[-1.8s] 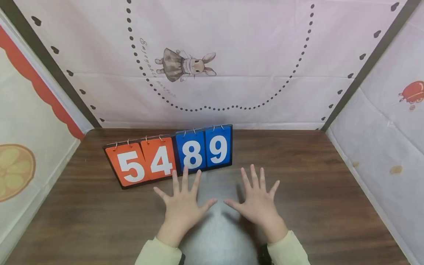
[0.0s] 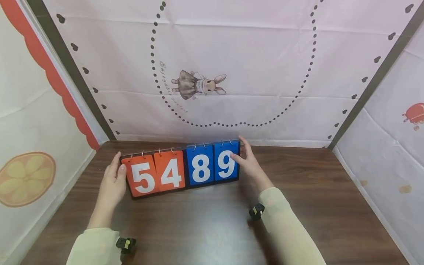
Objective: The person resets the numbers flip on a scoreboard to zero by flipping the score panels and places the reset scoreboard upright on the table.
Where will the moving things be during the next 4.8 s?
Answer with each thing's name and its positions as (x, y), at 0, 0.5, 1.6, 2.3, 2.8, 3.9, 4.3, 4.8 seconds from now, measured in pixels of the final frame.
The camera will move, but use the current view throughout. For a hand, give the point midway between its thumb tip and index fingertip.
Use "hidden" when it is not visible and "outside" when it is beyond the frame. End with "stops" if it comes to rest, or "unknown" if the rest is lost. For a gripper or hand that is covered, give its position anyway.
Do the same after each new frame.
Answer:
flip scoreboard with red and blue number cards: (184, 169) (198, 167) (226, 168) (226, 170) (225, 171) (224, 175) stops
left hand: (114, 157) (129, 156) (160, 155) (160, 154) (164, 153) (251, 151) stops
right hand: (227, 144) (240, 145) (268, 155) (268, 157) (268, 157) (268, 149) stops

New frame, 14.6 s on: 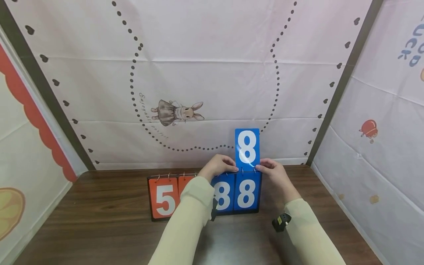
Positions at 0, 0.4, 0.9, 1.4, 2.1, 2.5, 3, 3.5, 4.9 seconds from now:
right hand: (248, 163) (248, 164) (248, 167) (250, 170) (253, 173) (253, 172) (253, 174) (251, 174) (246, 167)

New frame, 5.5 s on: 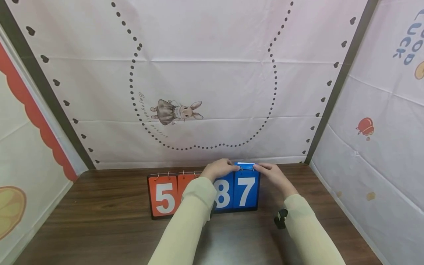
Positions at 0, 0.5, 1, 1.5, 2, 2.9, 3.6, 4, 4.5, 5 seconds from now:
right hand: (245, 164) (248, 162) (246, 160) (247, 163) (247, 164) (250, 170) (250, 172) (250, 175) (249, 176) (247, 159)

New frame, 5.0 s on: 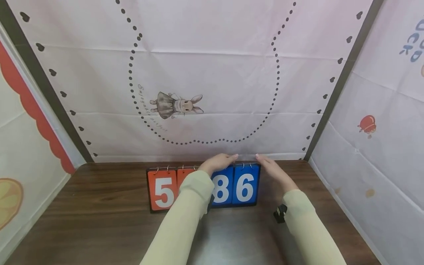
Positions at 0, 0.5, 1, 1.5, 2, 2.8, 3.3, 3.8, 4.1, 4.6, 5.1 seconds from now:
right hand: (247, 155) (243, 163) (244, 161) (246, 156) (248, 157) (245, 161) (246, 162) (245, 163) (247, 168) (253, 168) (253, 173)

